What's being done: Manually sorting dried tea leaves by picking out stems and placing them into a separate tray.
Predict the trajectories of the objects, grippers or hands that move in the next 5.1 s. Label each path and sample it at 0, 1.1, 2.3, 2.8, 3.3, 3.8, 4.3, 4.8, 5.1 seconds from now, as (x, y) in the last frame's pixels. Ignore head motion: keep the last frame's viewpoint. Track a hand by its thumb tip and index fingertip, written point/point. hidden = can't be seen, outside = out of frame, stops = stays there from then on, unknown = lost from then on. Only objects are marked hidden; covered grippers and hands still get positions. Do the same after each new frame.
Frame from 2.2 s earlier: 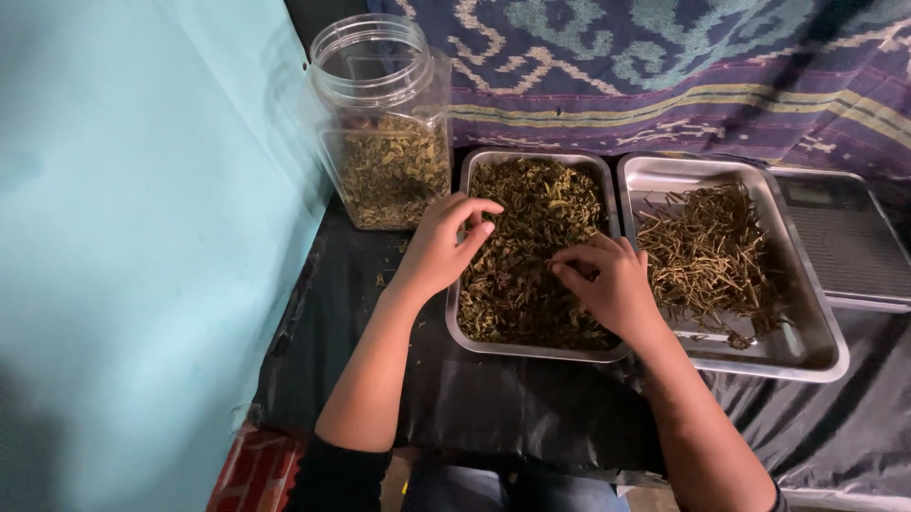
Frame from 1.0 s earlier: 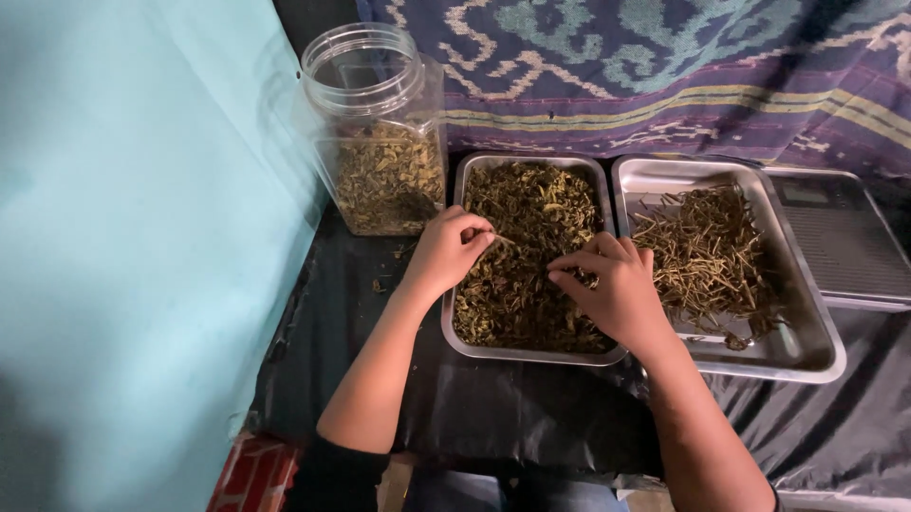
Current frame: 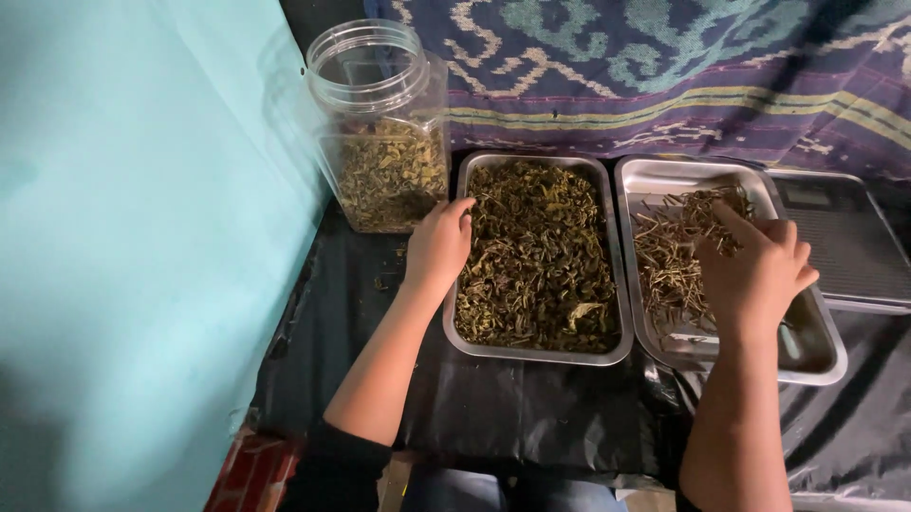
thin dried tea stem: hidden hidden hidden (526, 241) (551, 267) hidden hidden hidden hidden
left hand: (467, 217)/(471, 199) (568, 279)/(563, 277) (516, 243)/(517, 248) (518, 244)/(516, 246) (549, 273)/(544, 266) (516, 245)/(525, 245) (476, 219)/(477, 209) (489, 215)/(486, 218) (508, 227)/(506, 232)
right hand: (705, 246)/(722, 202) (573, 283)/(566, 271) (719, 235)/(743, 205) (702, 235)/(718, 207) (560, 266)/(562, 257) (689, 233)/(702, 231) (730, 250)/(753, 209) (710, 247)/(728, 211) (683, 246)/(691, 215)

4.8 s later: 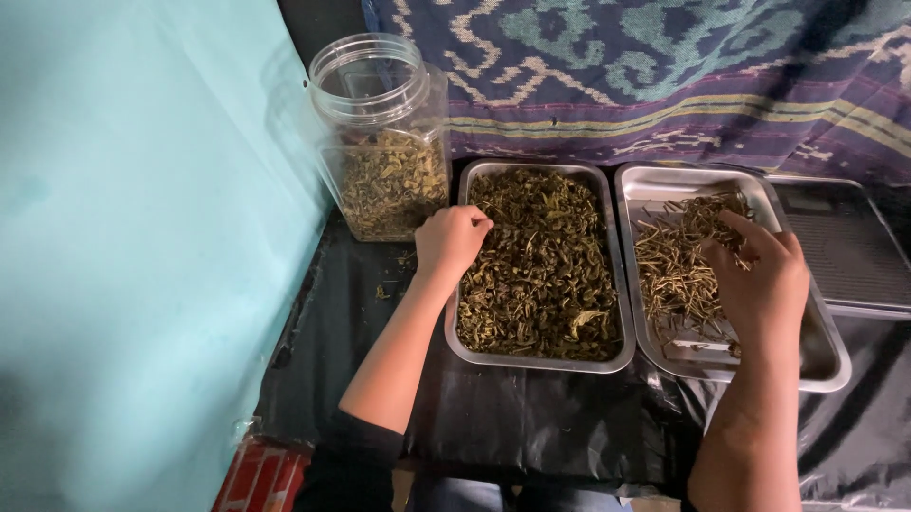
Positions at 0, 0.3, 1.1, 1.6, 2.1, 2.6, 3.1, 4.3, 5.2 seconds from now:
left hand: (490, 220)/(486, 222) (509, 232)/(507, 237) (531, 229)/(538, 225) (514, 273)/(515, 259) (550, 297)/(566, 273) (569, 284)/(568, 273) (550, 326)/(562, 303) (532, 286)/(530, 279) (519, 267)/(515, 272)
right hand: (709, 248)/(726, 213) (682, 248)/(690, 218) (615, 256)/(608, 253) (662, 257)/(680, 218) (650, 258)/(664, 224) (650, 258)/(659, 223) (638, 259)/(643, 234) (636, 261)/(643, 233) (631, 263)/(636, 231)

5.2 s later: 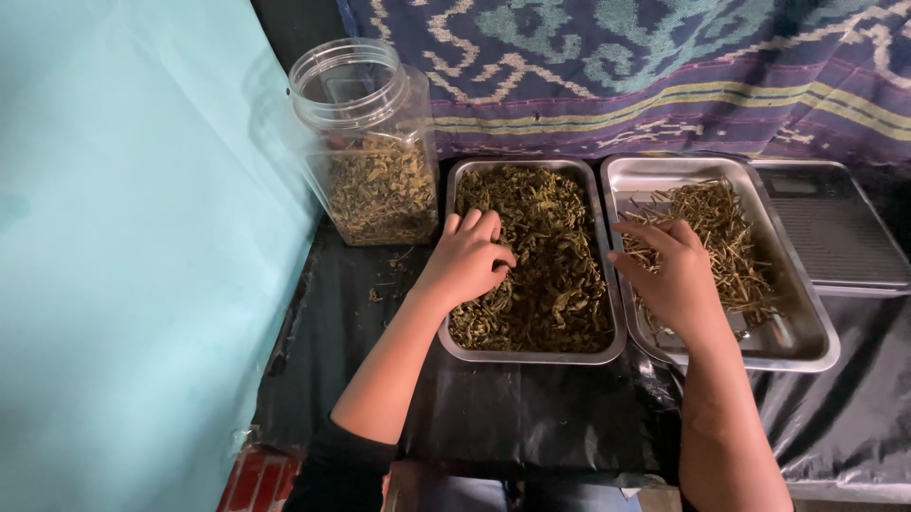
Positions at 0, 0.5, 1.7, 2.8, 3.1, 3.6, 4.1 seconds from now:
left hand: (505, 265)/(501, 271) (533, 269)/(525, 268) (505, 277)/(504, 267) (497, 264)/(482, 269) (507, 265)/(504, 259) (543, 280)/(535, 280) (510, 291)/(511, 305)
right hand: (614, 256)/(618, 224) (561, 275)/(564, 259) (661, 239)/(681, 227) (520, 307)/(533, 298) (537, 276)/(538, 274) (545, 262)/(549, 262) (552, 286)/(550, 275)

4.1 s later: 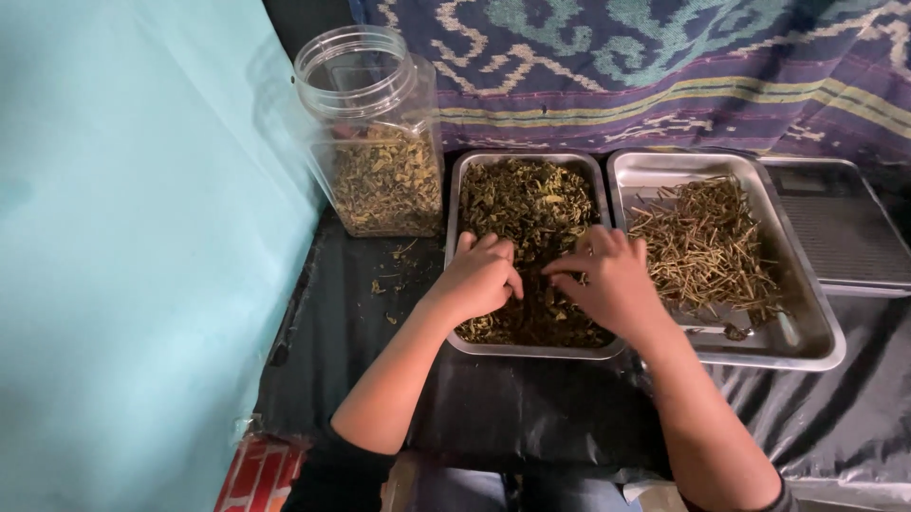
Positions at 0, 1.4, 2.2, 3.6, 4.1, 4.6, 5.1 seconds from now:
left hand: (513, 285)/(514, 299) (513, 284)/(508, 297) (509, 304)/(499, 312) (504, 307)/(497, 314) (498, 304)/(496, 312) (502, 306)/(499, 313) (502, 288)/(511, 296)
right hand: (555, 280)/(554, 270) (541, 321)/(548, 308) (545, 301)/(554, 281) (530, 295)/(533, 285) (566, 266)/(575, 260) (526, 296)/(535, 291) (532, 279)/(545, 280)

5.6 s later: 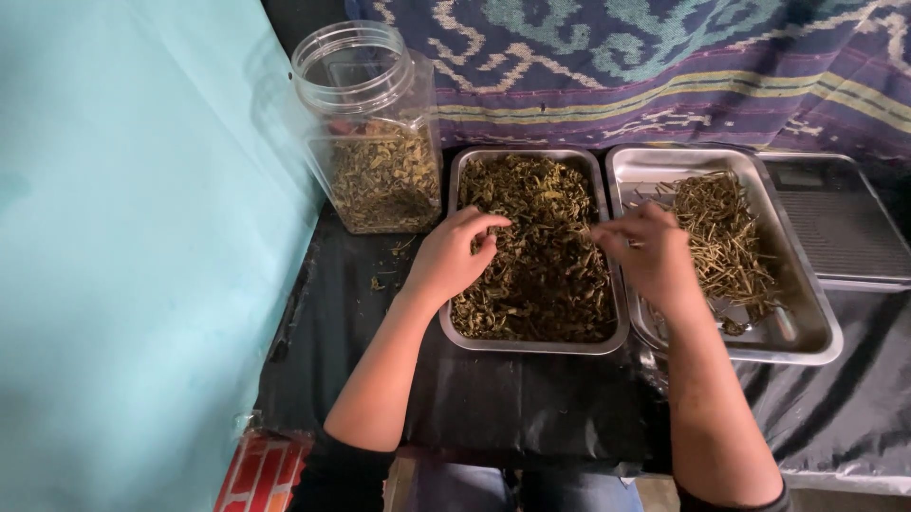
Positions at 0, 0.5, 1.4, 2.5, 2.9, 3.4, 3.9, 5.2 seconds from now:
thin dried tea stem: hidden hidden hidden hidden (531, 234) (608, 225) hidden hidden
left hand: (492, 240)/(511, 226) (455, 223)/(474, 209) (476, 231)/(491, 220) (488, 250)/(505, 272) (487, 249)/(506, 269) (492, 233)/(507, 224) (498, 229)/(513, 218) (475, 195)/(501, 169)
right hand: (598, 240)/(599, 232) (565, 275)/(565, 263) (545, 219)/(547, 209) (539, 224)/(545, 225) (526, 224)/(525, 223) (609, 218)/(619, 219) (605, 224)/(598, 210) (542, 206)/(505, 201)

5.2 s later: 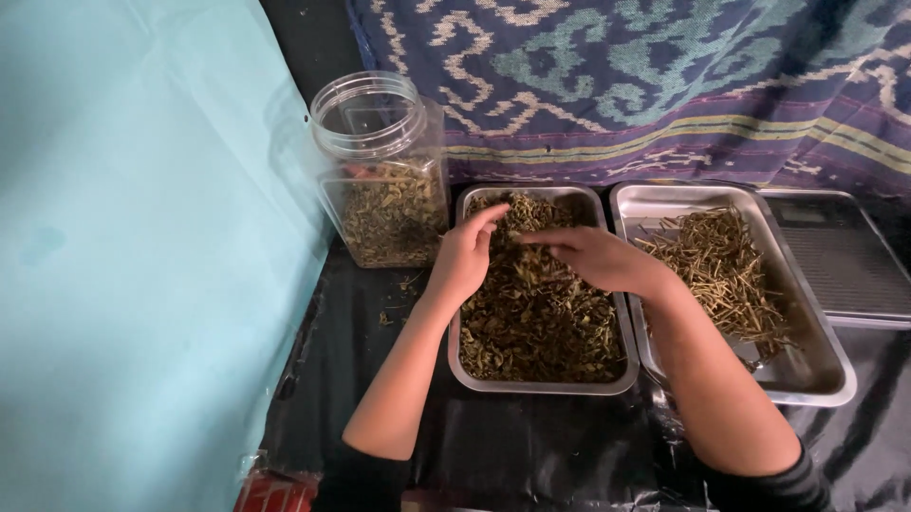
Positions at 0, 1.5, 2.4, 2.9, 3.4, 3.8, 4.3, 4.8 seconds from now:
left hand: (484, 234)/(509, 209) (484, 271)/(515, 281) (483, 279)/(518, 283) (488, 281)/(521, 286) (488, 280)/(521, 286) (487, 278)/(519, 282) (477, 255)/(497, 230) (520, 283)/(518, 287)
right hand: (551, 246)/(513, 240) (556, 347)/(542, 327) (606, 256)/(600, 262) (584, 302)/(576, 283) (577, 276)/(574, 266) (568, 297)/(572, 289) (555, 322)/(557, 300) (550, 273)/(550, 267)

